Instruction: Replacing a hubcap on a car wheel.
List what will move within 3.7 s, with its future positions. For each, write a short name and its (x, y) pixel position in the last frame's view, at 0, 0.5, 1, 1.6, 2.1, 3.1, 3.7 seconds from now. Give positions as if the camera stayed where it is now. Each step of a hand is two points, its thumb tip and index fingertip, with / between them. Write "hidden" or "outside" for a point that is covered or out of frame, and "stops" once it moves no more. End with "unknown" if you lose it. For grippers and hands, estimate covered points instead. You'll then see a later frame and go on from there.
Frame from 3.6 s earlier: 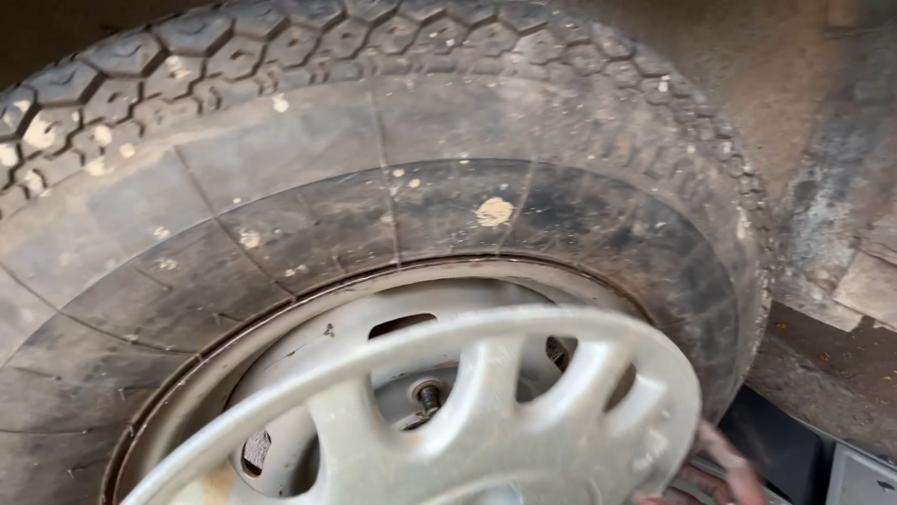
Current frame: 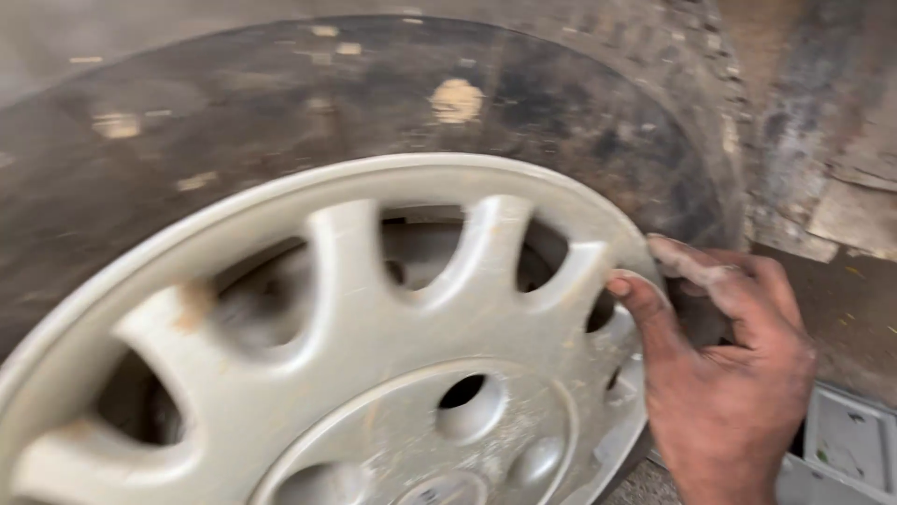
silver plastic hubcap: (378, 393) (365, 435) (429, 414) (417, 448) (378, 465) (377, 412) (360, 376)
right hand: (623, 287)/(662, 253) (553, 429)/(613, 357) (566, 434)/(605, 380) (540, 456)/(590, 422) (534, 462)/(584, 419) (549, 423)/(586, 387) (548, 402)/(575, 365)

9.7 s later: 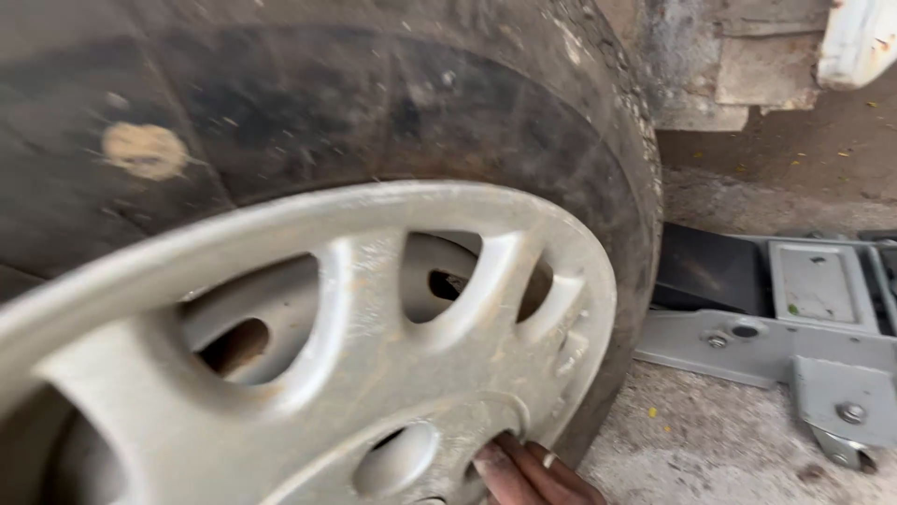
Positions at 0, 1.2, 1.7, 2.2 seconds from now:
silver plastic hubcap: (357, 386) (365, 428) (371, 431) (385, 475)
right hand: outside/(489, 475) (510, 494)/(538, 374) (511, 500)/(575, 391) outside/(526, 407)

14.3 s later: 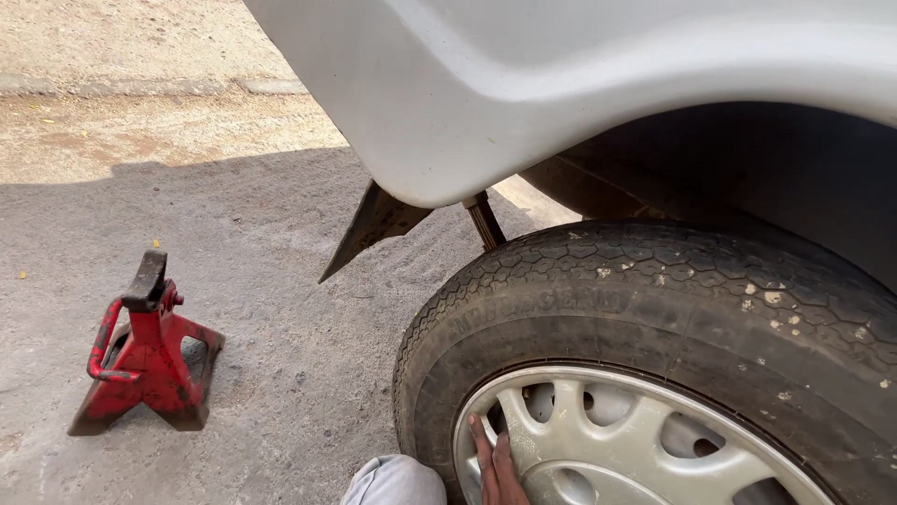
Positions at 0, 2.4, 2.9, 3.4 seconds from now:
silver plastic hubcap: hidden (630, 471) (611, 481) (604, 478)

